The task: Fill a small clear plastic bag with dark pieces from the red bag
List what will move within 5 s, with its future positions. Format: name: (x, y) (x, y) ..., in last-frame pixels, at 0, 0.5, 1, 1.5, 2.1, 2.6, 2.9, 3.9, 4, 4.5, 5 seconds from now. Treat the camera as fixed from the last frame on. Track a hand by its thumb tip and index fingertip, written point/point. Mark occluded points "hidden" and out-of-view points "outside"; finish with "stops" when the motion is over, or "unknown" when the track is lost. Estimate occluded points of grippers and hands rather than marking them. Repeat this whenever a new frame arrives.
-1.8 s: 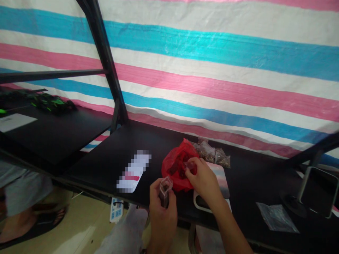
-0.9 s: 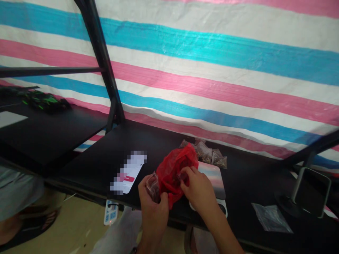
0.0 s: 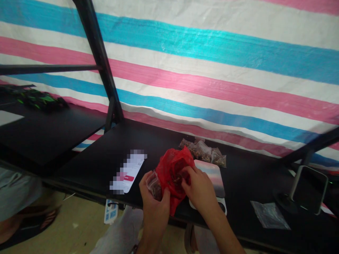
red plastic bag: (173, 175) (173, 175) (169, 176) (168, 175) (169, 172) (169, 172) (170, 174) (178, 163) stops
small clear plastic bag: (154, 186) (154, 186) (146, 184) (143, 184) (147, 181) (150, 181) (151, 181) (159, 181) (162, 180) (158, 182) (155, 184)
small clear scoop cup: (184, 176) (184, 176) (183, 178) (180, 181) (175, 174) (171, 176) (172, 178) (165, 169) (167, 169) (163, 172) (183, 164)
left hand: (166, 184)/(151, 172) (168, 184)/(150, 170) (160, 182)/(144, 171) (159, 180)/(142, 170) (162, 180)/(145, 166) (164, 178)/(150, 166) (165, 179)/(151, 166) (167, 180)/(159, 168) (169, 181)/(161, 168) (166, 181)/(161, 169) (164, 178)/(159, 171)
right hand: (185, 180)/(181, 174) (183, 180)/(181, 174) (182, 183)/(179, 178) (178, 186)/(175, 180) (180, 176)/(177, 171) (177, 178)/(173, 173) (176, 181)/(172, 176) (170, 175)/(166, 167) (172, 176)/(167, 168) (171, 179)/(164, 173) (187, 170)/(182, 164)

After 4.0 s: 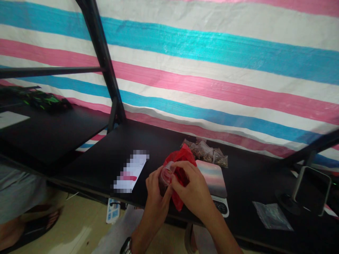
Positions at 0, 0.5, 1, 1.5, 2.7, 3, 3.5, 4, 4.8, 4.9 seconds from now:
red plastic bag: (180, 162) (180, 162) (180, 162) (175, 173) (169, 173) (169, 173) (170, 176) (174, 179) stops
small clear plastic bag: (165, 180) (161, 182) (157, 184) (153, 185) (146, 186) (147, 186) (148, 186) (151, 186) stops
small clear scoop cup: (169, 169) (166, 172) (185, 164) (180, 174) (175, 170) (174, 172) (174, 170) (177, 174) (179, 176) (180, 175)
left hand: (171, 181)/(163, 168) (168, 181)/(163, 169) (166, 178)/(161, 171) (167, 181)/(160, 172) (159, 181)/(152, 170) (159, 182)/(152, 169) (160, 181)/(153, 169) (162, 181)/(154, 169) stops
right hand: (175, 176)/(169, 168) (173, 179)/(166, 173) (189, 170)/(184, 164) (182, 177)/(178, 173) (174, 174)/(172, 168) (173, 174)/(169, 168) (176, 175)/(171, 169) (179, 179)/(172, 173) stops

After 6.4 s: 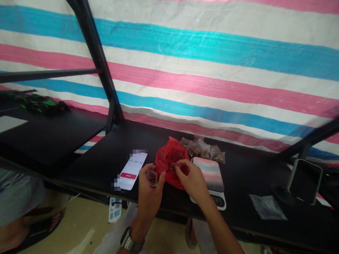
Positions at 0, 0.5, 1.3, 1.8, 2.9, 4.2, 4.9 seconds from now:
small clear plastic bag: (152, 179) (156, 180) (161, 179) (162, 178) (163, 190) (156, 174) (155, 173)
small clear scoop cup: (174, 167) (176, 161) (165, 168) (183, 156) (177, 164) (169, 159) (169, 160)
left hand: (160, 171)/(151, 166) (164, 180)/(157, 168) (167, 177)/(161, 165) (168, 176)/(161, 166) (171, 187)/(162, 175) (160, 168)/(156, 162) (163, 171)/(154, 161)
right hand: (176, 167)/(174, 167) (182, 161)/(180, 159) (170, 174)/(165, 169) (185, 159)/(182, 157) (176, 166)/(176, 164) (170, 160)/(168, 157) (172, 159)/(170, 159)

